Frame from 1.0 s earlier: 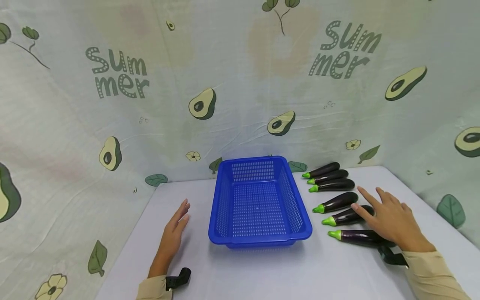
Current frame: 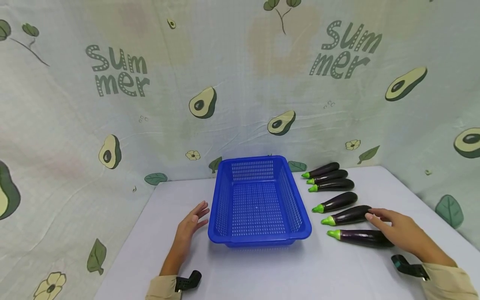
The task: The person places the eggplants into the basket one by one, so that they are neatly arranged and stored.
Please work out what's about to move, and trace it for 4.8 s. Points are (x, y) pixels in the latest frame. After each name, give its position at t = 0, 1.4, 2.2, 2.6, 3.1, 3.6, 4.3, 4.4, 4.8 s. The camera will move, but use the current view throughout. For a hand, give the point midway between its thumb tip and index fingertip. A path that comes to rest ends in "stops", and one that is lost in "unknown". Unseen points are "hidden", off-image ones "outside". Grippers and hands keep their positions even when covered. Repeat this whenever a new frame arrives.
purple eggplant with green stem: (361, 238) (361, 238) (363, 237) (362, 236) (361, 232) (359, 228) (356, 224) (355, 224) (352, 221)
left hand: (200, 211) (213, 212) (213, 212) (213, 212) (214, 212) (215, 211) (217, 207) stops
right hand: (375, 215) (368, 231) (372, 239) (373, 239) (371, 234) (370, 232) (367, 227) (366, 228) (362, 223)

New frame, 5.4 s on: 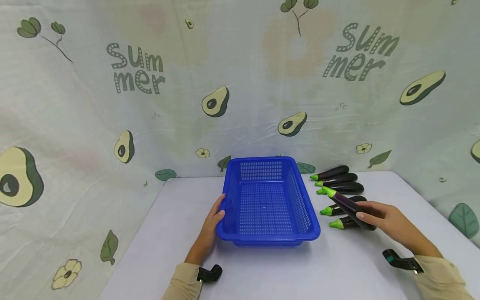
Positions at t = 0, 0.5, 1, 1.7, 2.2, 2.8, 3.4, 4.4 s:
purple eggplant with green stem: (349, 208) (341, 200) (335, 192) (324, 180) (316, 178) (305, 169) (295, 164) (277, 161)
right hand: (361, 211) (351, 203) (346, 195) (333, 184) (324, 182) (313, 172) (302, 167) (283, 164)

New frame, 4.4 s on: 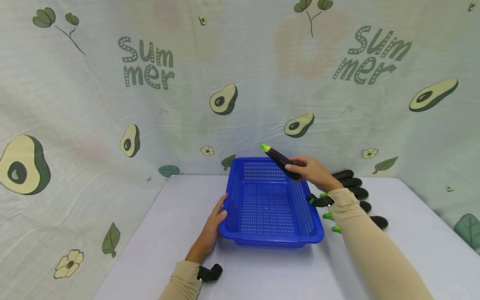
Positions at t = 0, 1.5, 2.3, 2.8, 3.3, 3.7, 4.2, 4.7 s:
purple eggplant with green stem: (282, 162) (270, 168) (267, 171) (267, 172) (265, 173) (264, 174) stops
right hand: (289, 165) (276, 169) (274, 172) (274, 173) (272, 174) (271, 174) stops

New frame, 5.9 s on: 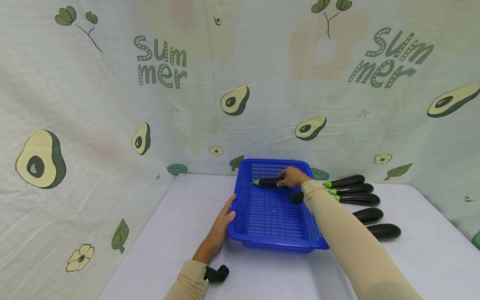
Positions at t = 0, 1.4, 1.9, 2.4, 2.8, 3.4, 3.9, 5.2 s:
right hand: (280, 183) (283, 184) (284, 177) (292, 170) (301, 169) (322, 177) (330, 185) (372, 206)

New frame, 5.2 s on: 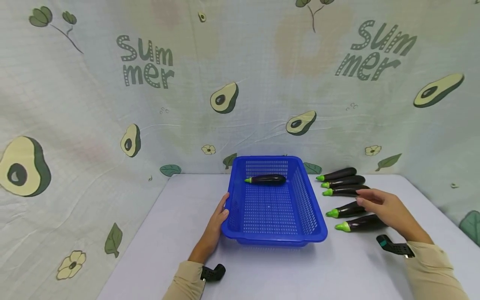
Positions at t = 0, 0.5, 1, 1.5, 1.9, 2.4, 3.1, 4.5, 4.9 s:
purple eggplant with green stem: (364, 223) (364, 223) (364, 223) (364, 223) (364, 223) (364, 222) (365, 224) (365, 211) (362, 207)
right hand: (363, 198) (378, 201) (382, 209) (384, 214) (382, 218) (381, 219) (381, 221) (386, 213) (381, 213)

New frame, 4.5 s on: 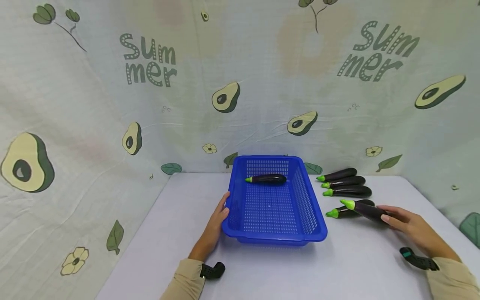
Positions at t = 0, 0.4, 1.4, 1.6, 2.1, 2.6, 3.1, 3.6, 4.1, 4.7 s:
purple eggplant with green stem: (367, 212) (363, 208) (351, 193) (347, 188) (338, 182) (328, 178) (322, 175) (314, 171) (306, 166) (292, 162)
right hand: (386, 214) (382, 213) (364, 201) (359, 198) (349, 191) (340, 186) (335, 182) (327, 177) (319, 171) (304, 166)

